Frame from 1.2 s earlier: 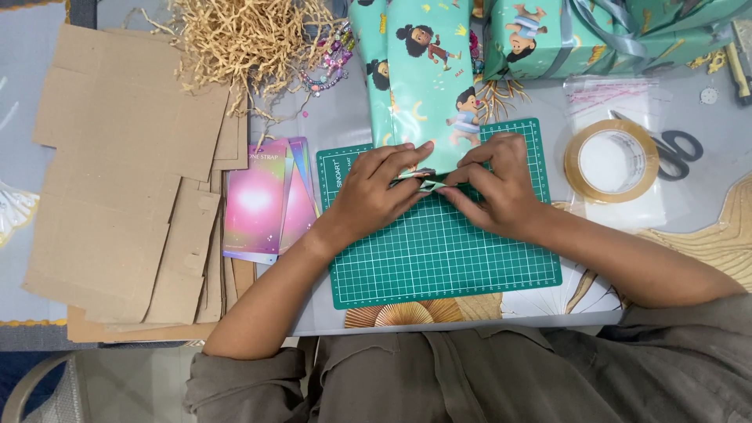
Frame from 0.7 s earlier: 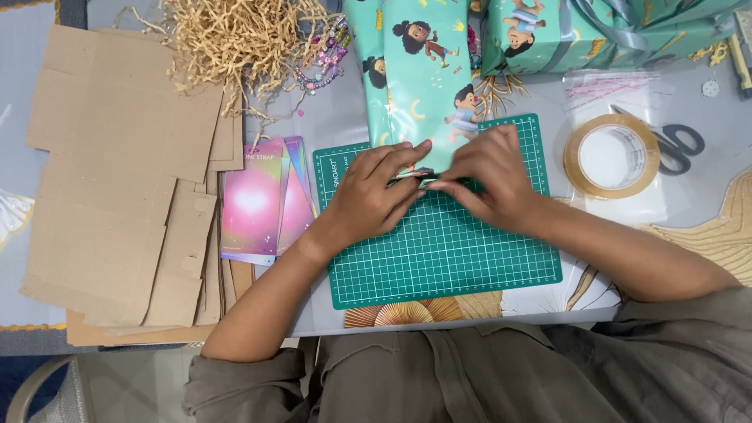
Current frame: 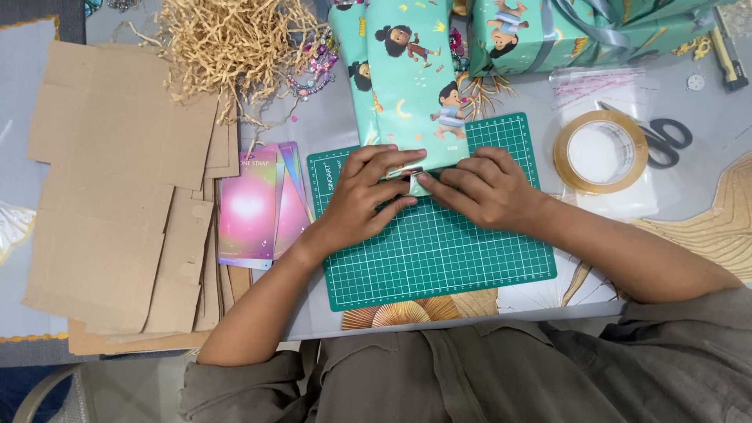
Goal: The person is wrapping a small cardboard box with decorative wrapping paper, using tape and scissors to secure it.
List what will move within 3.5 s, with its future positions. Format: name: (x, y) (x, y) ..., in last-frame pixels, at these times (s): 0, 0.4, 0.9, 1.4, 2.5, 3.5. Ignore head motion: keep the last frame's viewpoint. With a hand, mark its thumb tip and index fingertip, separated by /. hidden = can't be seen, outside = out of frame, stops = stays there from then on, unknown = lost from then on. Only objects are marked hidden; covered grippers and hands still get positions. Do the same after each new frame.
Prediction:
left hand: (422, 197)/(412, 193) (419, 202)/(410, 201) (421, 204)/(408, 205) (419, 206)/(402, 204) (426, 183)/(424, 163) (425, 179)/(423, 164)
right hand: (429, 187)/(422, 177) (427, 198)/(424, 189) (433, 196)/(421, 192) (427, 202)/(422, 195) (436, 174)/(446, 173) (431, 181)/(438, 140)

